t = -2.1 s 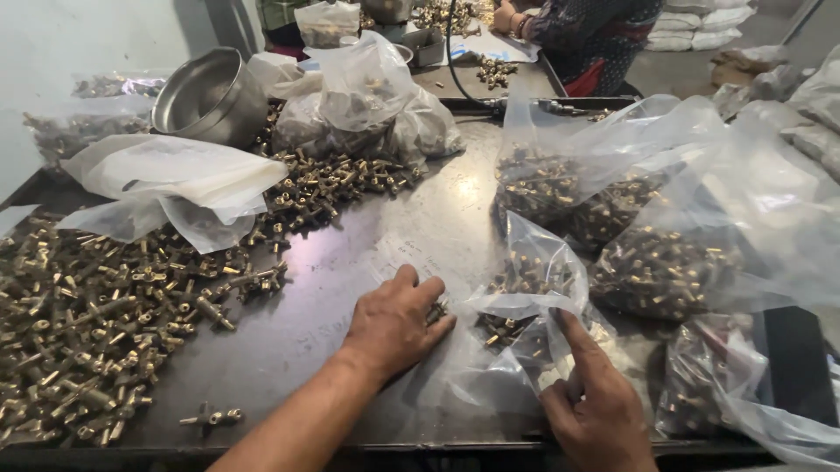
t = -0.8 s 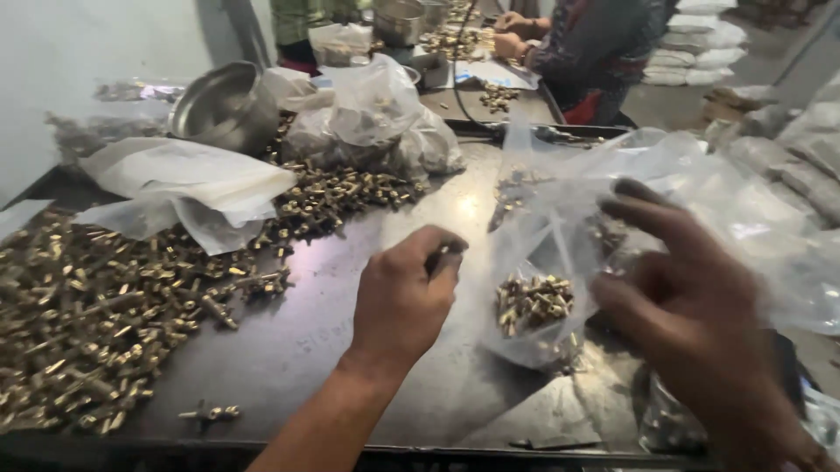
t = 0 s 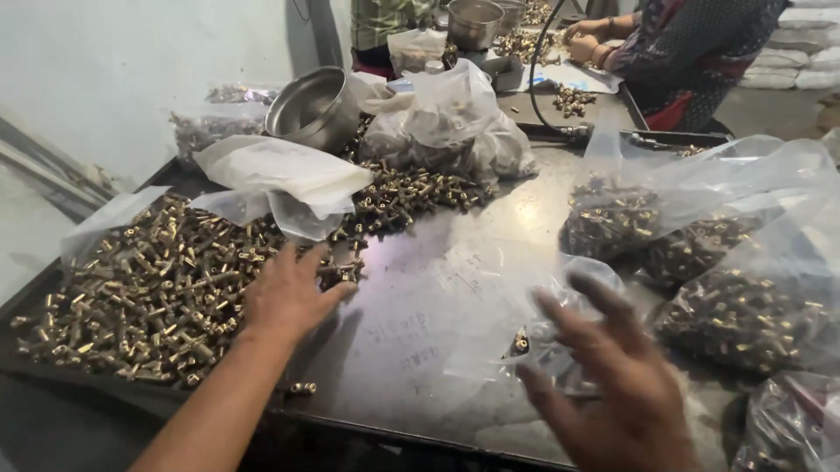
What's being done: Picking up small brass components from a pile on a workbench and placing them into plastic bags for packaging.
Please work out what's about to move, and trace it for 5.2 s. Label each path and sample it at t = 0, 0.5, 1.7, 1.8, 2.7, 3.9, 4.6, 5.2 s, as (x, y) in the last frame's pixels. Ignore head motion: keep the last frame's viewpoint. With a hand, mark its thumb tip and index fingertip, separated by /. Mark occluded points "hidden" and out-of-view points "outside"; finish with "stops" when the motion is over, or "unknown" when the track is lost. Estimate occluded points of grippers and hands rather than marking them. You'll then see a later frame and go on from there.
clear plastic bag of brass parts: (558, 328) (558, 328) (558, 328) (558, 328) (558, 328) (569, 330) (601, 338) (595, 321)
handful of brass parts: (335, 273) (405, 323) (411, 324) (412, 329) (406, 297) hidden hidden hidden
left hand: (350, 285)/(322, 239) (370, 329)/(362, 282) (408, 359)/(395, 280) (422, 366)/(409, 284) (424, 312)/(412, 294) (503, 300)/(490, 306) (511, 274)/(490, 303) (548, 263)/(535, 255)
right hand: (522, 375)/(539, 296) (583, 369)/(568, 343) (571, 360)/(533, 323) (584, 352)/(553, 295) (553, 356)/(515, 338) (594, 337)/(604, 339) (677, 353)/(658, 347) (659, 313)/(661, 261)

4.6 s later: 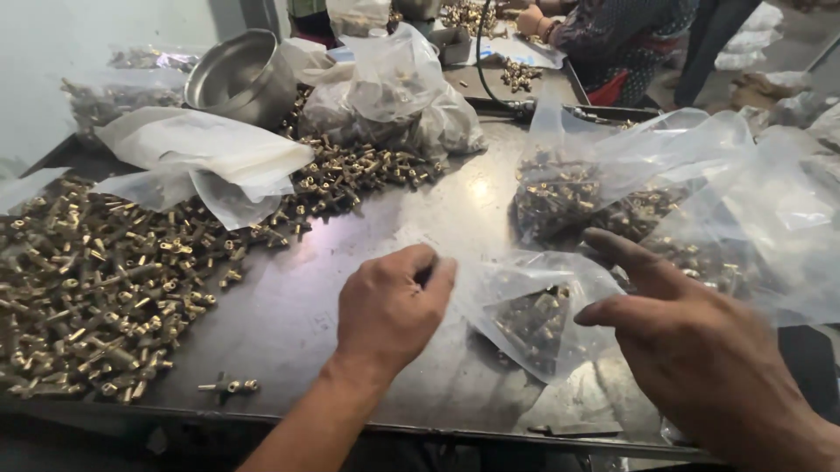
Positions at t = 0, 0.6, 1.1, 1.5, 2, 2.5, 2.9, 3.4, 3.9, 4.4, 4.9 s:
clear plastic bag of brass parts: (538, 319) (532, 299) (526, 317) (532, 318) (541, 318) (538, 318) (538, 317) (536, 317) (540, 307) (559, 242) (537, 300)
handful of brass parts: hidden hidden (148, 362) (298, 345) (361, 330) (363, 324) (365, 322) (365, 329) (424, 334) (569, 279) hidden
left hand: (448, 258)/(428, 289) (484, 244)/(472, 237) (182, 388)/(148, 326) (297, 351)/(290, 309) (347, 397)/(332, 346) (327, 374)/(313, 343) (341, 358)/(338, 336) (391, 369)/(374, 267) (434, 348)/(419, 331) (617, 285)/(601, 288) (452, 307)/(445, 272)
right hand: (609, 327)/(592, 323) (592, 287)/(594, 235) (553, 373)/(565, 331) (557, 364)/(573, 320) (562, 362)/(584, 314) (558, 361)/(582, 314) (557, 360)/(577, 318) (554, 360)/(578, 314) (570, 356)/(591, 288) (558, 333)/(578, 234) (570, 334)/(602, 259)

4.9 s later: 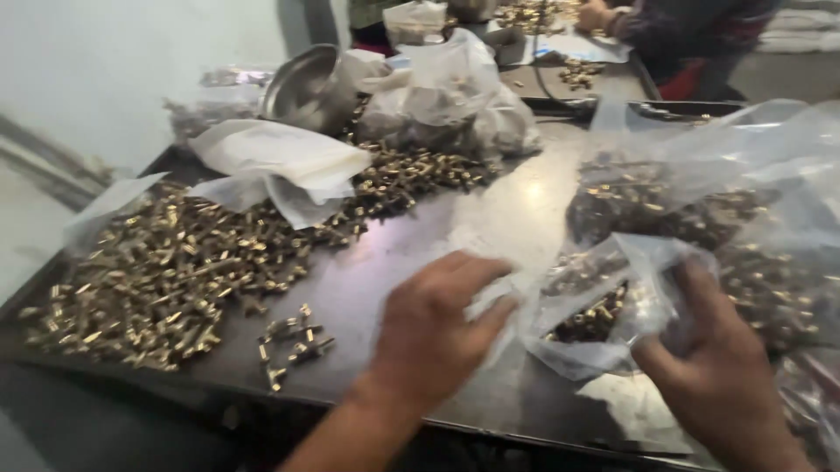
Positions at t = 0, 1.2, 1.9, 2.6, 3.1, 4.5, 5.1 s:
clear plastic bag of brass parts: (606, 304) (594, 327) (600, 326) (592, 310) (639, 309) (603, 308) (604, 307)
handful of brass parts: (293, 344) (293, 344) (388, 331) (466, 267) (654, 267) hidden hidden
handful of brass parts: hidden hidden hidden hidden hidden (421, 215) (436, 254)
left hand: (516, 304)/(509, 269) (268, 315)/(265, 300) (414, 368)/(406, 298) (490, 263)/(476, 278) (659, 287)/(641, 253) (422, 246)/(429, 209) (384, 297)/(386, 262)
right hand: (644, 344)/(686, 265) (626, 382)/(666, 312) (631, 381)/(671, 311) (631, 337)/(652, 245) (658, 335)/(651, 246) (631, 379)/(623, 319) (635, 375)/(628, 316)

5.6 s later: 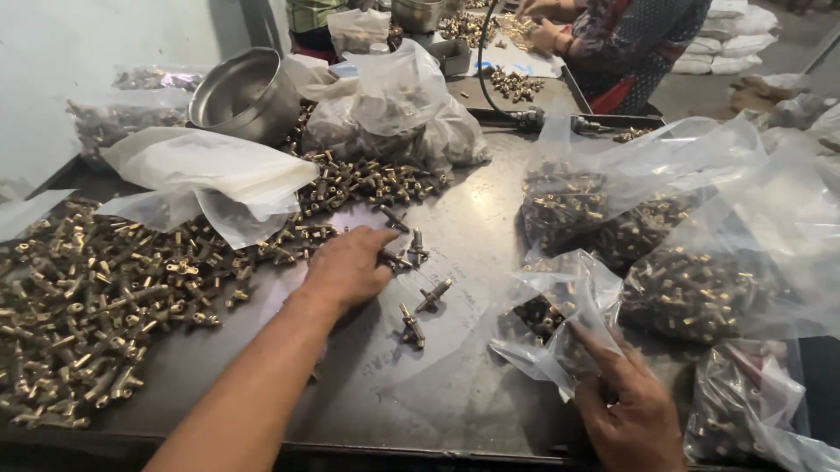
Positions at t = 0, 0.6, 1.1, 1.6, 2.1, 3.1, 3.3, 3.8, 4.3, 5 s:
clear plastic bag of brass parts: (562, 319) (562, 315) (557, 318) (557, 328) (610, 305) (528, 341) (513, 310) (619, 244) (584, 250) (584, 250)
handful of brass parts: (407, 269) (425, 314) (422, 325) (457, 348) (605, 253) hidden hidden hidden hidden hidden
left hand: (375, 268)/(391, 235) (428, 294)/(436, 282) (400, 326)/(401, 282) (465, 359)/(450, 346) (641, 268)/(634, 262) (517, 198)/(504, 266) (502, 166)/(479, 231) (627, 178)/(628, 177) (384, 288)/(376, 265) (195, 188)/(208, 201)
right hand: (589, 378)/(579, 324) (591, 377)/(585, 324) (582, 381)/(597, 316) (591, 378)/(612, 302) (615, 330)/(629, 226) (589, 343)/(579, 334) (588, 292)/(577, 286) (658, 245)/(682, 203) (518, 400)/(522, 349) (523, 385)/(528, 346)

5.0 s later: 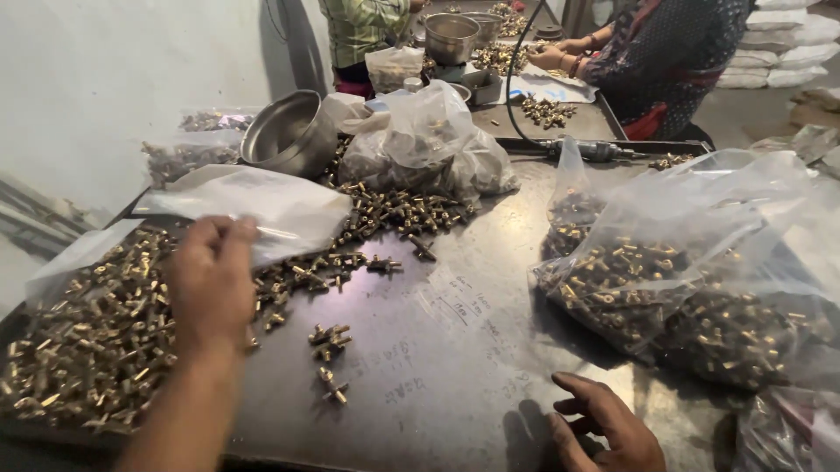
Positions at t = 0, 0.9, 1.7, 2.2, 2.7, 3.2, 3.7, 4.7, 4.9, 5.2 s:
clear plastic bag of brass parts: (614, 282) (614, 282) (614, 282) (614, 282) (614, 282) (614, 282) (614, 282) (600, 286) (591, 284) (601, 265)
crumpled empty clear plastic bag: (249, 229) (569, 440) (577, 410) (605, 461) (575, 401) (536, 398) (518, 387) (485, 280) (490, 274) (505, 255)
left hand: (246, 223)/(256, 233) (446, 408)/(442, 357) (429, 381)/(422, 370) (467, 409)/(458, 394) (459, 385)/(459, 397) (441, 364)/(435, 389) (434, 362)/(421, 359) (477, 270)/(488, 259) (493, 281)/(486, 270) (510, 262)/(509, 250)
right hand: (552, 419)/(559, 378) (666, 465)/(655, 423) (716, 443)/(687, 444) outside (672, 380)/(709, 375) (654, 379)/(658, 350) (622, 374)/(641, 406) (568, 258)/(565, 252) (596, 268)/(580, 248) (622, 221)/(619, 220)

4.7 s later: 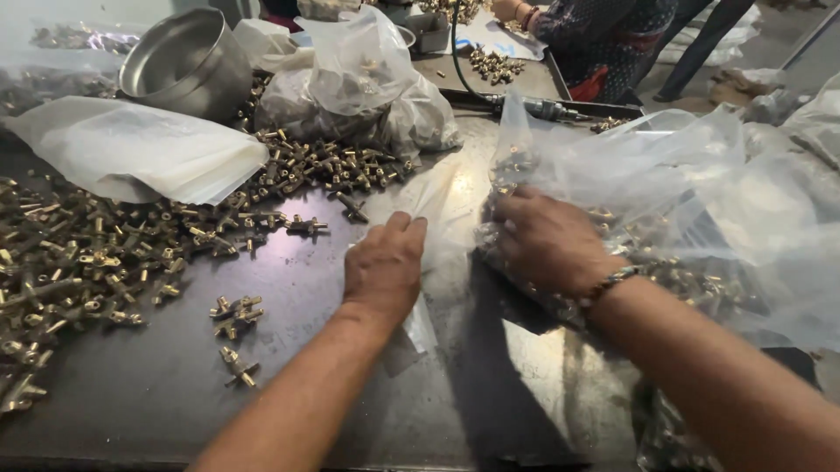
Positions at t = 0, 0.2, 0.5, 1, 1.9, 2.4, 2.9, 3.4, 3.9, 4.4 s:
clear plastic bag of brass parts: (532, 262) (522, 257) (530, 234) (487, 244) (543, 258) stops
crumpled empty clear plastic bag: (413, 256) (419, 248) (437, 226) (473, 247) (453, 263) stops
flat empty clear plastic bag: hidden hidden hidden hidden (135, 152) (153, 137) (286, 227) (467, 343) (478, 388) outside
left hand: (403, 246)/(416, 233) (421, 256)/(414, 244) (441, 235)/(440, 222) (448, 263)/(440, 212) (138, 171)/(150, 170) (154, 86)/(140, 79) (387, 220)/(375, 208) (514, 372)/(512, 377) outside/(552, 452) outside
right hand: (501, 233)/(498, 226) (529, 243)/(513, 222) (558, 194)/(555, 192) (518, 256)/(509, 223) (475, 413)/(468, 390) (464, 409)/(463, 390) (436, 419)/(440, 363) (496, 466)/(515, 408) outside outside

